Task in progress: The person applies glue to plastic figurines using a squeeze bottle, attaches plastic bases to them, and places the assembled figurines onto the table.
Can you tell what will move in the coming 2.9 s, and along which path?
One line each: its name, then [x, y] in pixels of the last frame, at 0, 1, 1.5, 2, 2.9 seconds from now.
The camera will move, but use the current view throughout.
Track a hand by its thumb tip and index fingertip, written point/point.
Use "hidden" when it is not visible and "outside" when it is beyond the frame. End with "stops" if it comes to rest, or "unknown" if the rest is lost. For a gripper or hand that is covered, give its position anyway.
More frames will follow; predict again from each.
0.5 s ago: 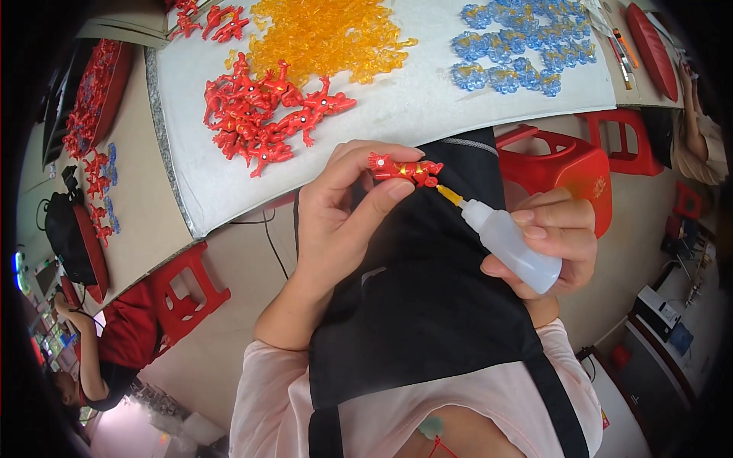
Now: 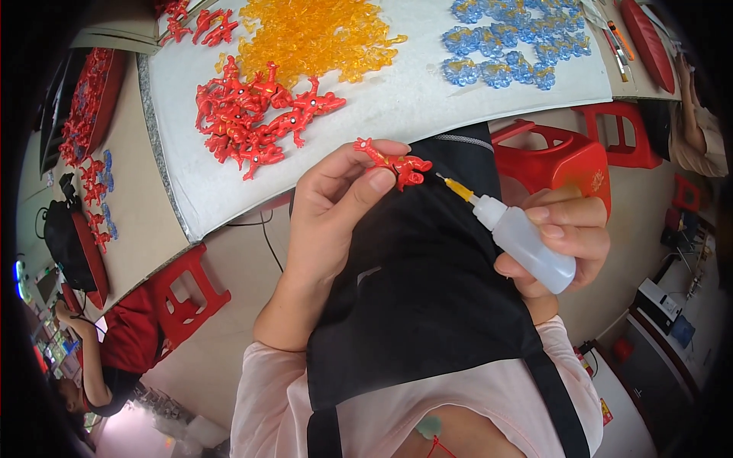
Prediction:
red plastic figurine: [395, 164] [352, 155] [359, 158] [377, 149] [439, 181]
glue squeeze bottle with yellow nozzle: [526, 243] [556, 97] outside [545, 42] [547, 176]
translucent blue plastic base: hidden hidden hidden [490, 44] [491, 206]
left hand: [392, 172]/[398, 144] [345, 167]/[354, 141] [351, 169]/[362, 143] [361, 153]/[377, 133] [427, 178]/[449, 164]
right hand: [479, 269]/[542, 233] [530, 109]/[550, 77] outside [496, 49]/[493, 25] [497, 218]/[502, 186]

